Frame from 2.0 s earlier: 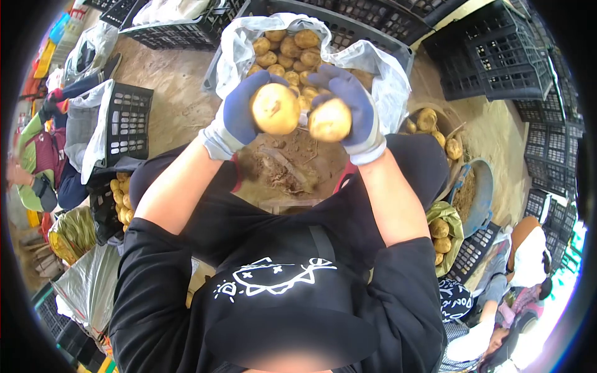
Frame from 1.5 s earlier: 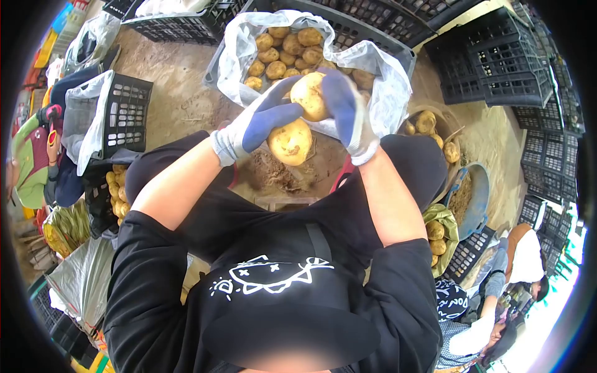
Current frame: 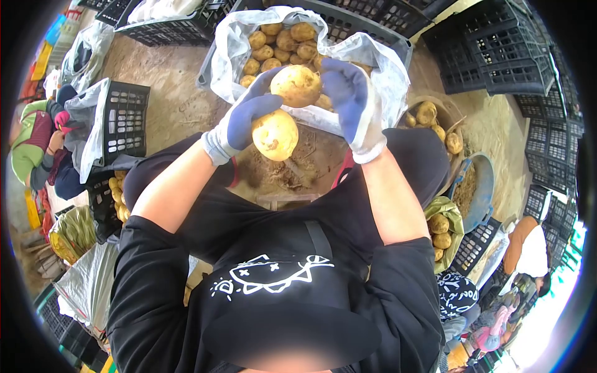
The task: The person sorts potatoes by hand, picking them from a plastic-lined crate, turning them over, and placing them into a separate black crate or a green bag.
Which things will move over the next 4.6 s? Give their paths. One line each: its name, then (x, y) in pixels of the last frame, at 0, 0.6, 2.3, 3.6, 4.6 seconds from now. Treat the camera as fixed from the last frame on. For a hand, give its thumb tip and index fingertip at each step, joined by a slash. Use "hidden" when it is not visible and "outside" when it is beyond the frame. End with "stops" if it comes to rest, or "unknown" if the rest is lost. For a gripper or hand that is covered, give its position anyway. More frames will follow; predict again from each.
yellow potato: (275, 135) (281, 136) (286, 143) hidden hidden
left hand: (278, 102)/(288, 70) (285, 106)/(283, 63) (286, 108)/(274, 67) (141, 40)/(152, 19) (141, 114)/(150, 97)
right hand: (325, 78)/(325, 71) (314, 85)/(306, 66) (321, 77)/(316, 67) (319, 71)/(323, 63) (309, 70)/(318, 62)

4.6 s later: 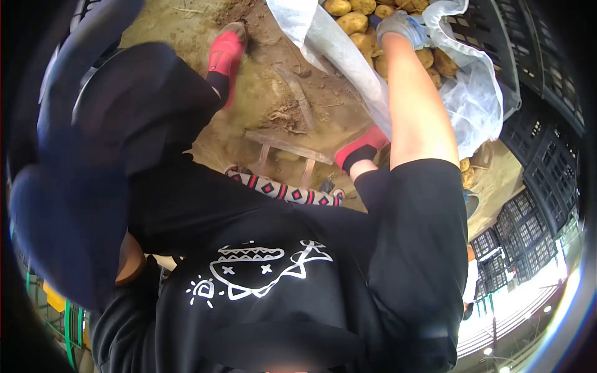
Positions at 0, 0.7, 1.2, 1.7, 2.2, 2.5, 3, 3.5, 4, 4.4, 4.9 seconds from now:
yellow potato: hidden hidden hidden (334, 237) (371, 333) (384, 317) (381, 175) (421, 228) (423, 214) (424, 194) (392, 191)
oval yellow potato: hidden hidden hidden hidden (384, 311) (360, 306) (401, 225) (370, 270) (369, 253) (372, 238) (396, 219)
left hand: (58, 119)/(82, 49) (111, 174)/(129, 109) (188, 154)/(179, 103) (291, 227)/(326, 200) (328, 334)/(424, 323) (345, 336)/(439, 320) (377, 217)/(416, 92) (408, 245)/(432, 138) (392, 226)/(450, 157) (364, 168)/(390, 3) (376, 220)/(449, 149)
right hand: (385, 20)/(400, 15) (399, 30)/(399, 33) (442, 93)/(417, 66) (325, 261)/(356, 211) (378, 321)/(400, 289) (399, 324)/(377, 277) (368, 219)/(445, 172) (383, 286)/(420, 201) (374, 257)/(452, 178) (381, 248)/(437, 153) (365, 214)/(460, 174)

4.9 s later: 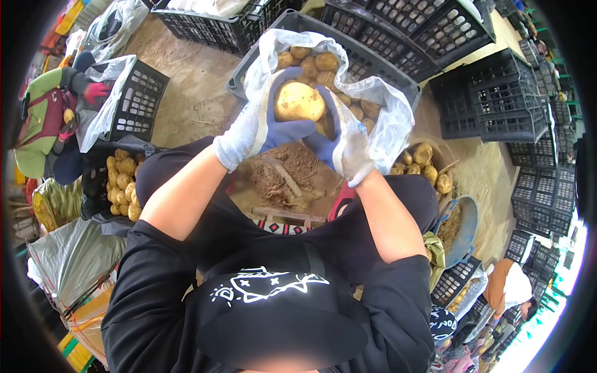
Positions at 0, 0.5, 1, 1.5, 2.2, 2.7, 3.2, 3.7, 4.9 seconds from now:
yellow potato: (298, 104) (293, 107) (286, 120) (298, 159) (294, 155) (295, 160) (295, 170) (294, 165) (291, 152)
oval yellow potato: (320, 129) (325, 132) (319, 143) (325, 117) (315, 108) (323, 117) (324, 124) (322, 117) (313, 100)
left hand: (303, 122)/(298, 77) (298, 103)/(298, 90) (286, 103)/(293, 102) (318, 126)/(323, 104) (309, 124)/(313, 90) (316, 136)/(318, 98) (318, 152)/(325, 99) (311, 140)/(318, 91) (307, 113)/(312, 87)
right hand: (304, 132)/(321, 88) (311, 129)/(319, 100) (310, 127)/(313, 103) (361, 99)/(354, 85) (343, 101)/(334, 102) (343, 103)/(335, 100) (333, 112)/(336, 109) (351, 98)/(342, 100) (344, 102)/(337, 95)

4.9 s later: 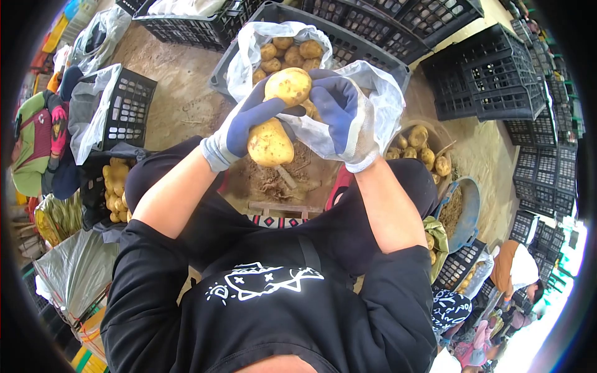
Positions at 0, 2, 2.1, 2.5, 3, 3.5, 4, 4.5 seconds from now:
large dirt-spotted yellow potato: hidden hidden hidden hidden (305, 74) (295, 93) (284, 153) (295, 154)
oval yellow potato: hidden hidden hidden hidden (311, 61) (327, 71) (335, 90) (325, 115)
left hand: (282, 101)/(288, 74) (91, 133)/(90, 120) (92, 84)/(105, 64) (219, 38)/(231, 34) (218, 41)/(229, 40) (284, 75)/(296, 75) (297, 106)/(314, 114) (311, 104)/(321, 97)
right hand: (321, 86)/(314, 80) (312, 127)/(315, 121) (319, 107)/(324, 107) (298, 63)/(316, 65) (317, 53)/(306, 59) (348, 71)/(312, 61) (321, 115)/(340, 68) (323, 103)/(326, 84)

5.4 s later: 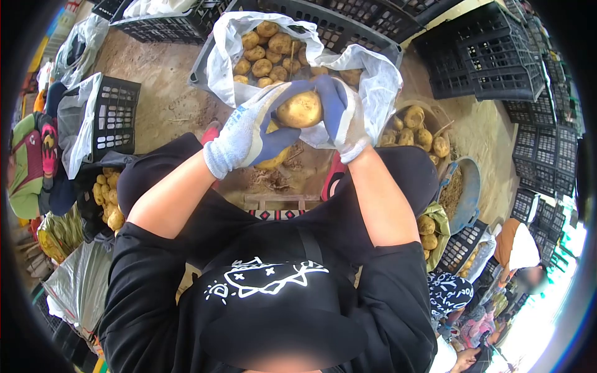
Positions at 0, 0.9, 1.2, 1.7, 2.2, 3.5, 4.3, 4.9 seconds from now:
large dirt-spotted yellow potato: (271, 152) (275, 159) (275, 130) (313, 94) (304, 99) (304, 103) (299, 90) (243, 48)
oval yellow potato: (299, 108) (305, 104) (286, 70) (245, 84) (277, 148) (284, 141) (275, 127) (297, 89)
left hand: (289, 133)/(301, 86) (302, 130)/(308, 83) (287, 93)/(281, 56) (227, 63)/(255, 58) (294, 107)/(300, 87) (297, 128)/(298, 80) (293, 116)/(285, 69) (237, 60)/(252, 41)
right hand: (307, 89)/(308, 87) (325, 87)/(325, 89) (317, 81)/(310, 80) (333, 73)/(309, 75) (335, 75)/(312, 81) (309, 103)/(313, 87) (307, 94)/(308, 75) (327, 74)/(298, 71)

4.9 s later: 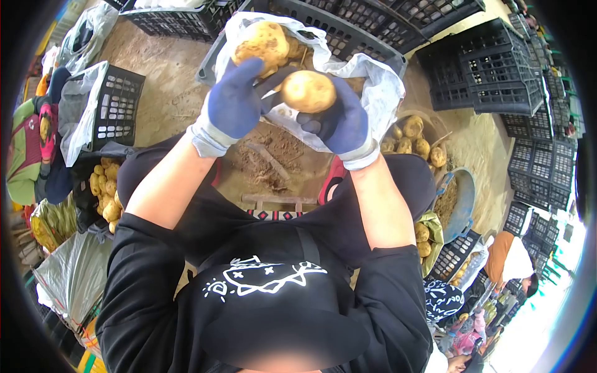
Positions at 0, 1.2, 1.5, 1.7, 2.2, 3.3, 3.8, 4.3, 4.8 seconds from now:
large dirt-spotted yellow potato: (260, 48) (291, 145) (259, 161) (86, 196) (133, 179) (127, 170) (127, 170) hidden hidden
oval yellow potato: (309, 91) (308, 107) (281, 111) (61, 159) (119, 173) (109, 217) (108, 216) hidden hidden
left hand: (254, 59)/(268, 42) (308, 135)/(314, 84) (259, 147)/(261, 86) (69, 180)/(70, 144) (121, 170)/(116, 175) (117, 217)/(111, 210) (131, 249)/(124, 240) (95, 144)/(84, 123) (192, 30)/(205, 24)
right hand: (337, 80)/(309, 74) (326, 98)/(327, 82) (317, 95)/(306, 80) (304, 94)/(296, 98) (307, 111)/(307, 116) (301, 122)/(301, 126) (309, 120)/(306, 123) (328, 80)/(322, 83) (281, 65)/(296, 59)

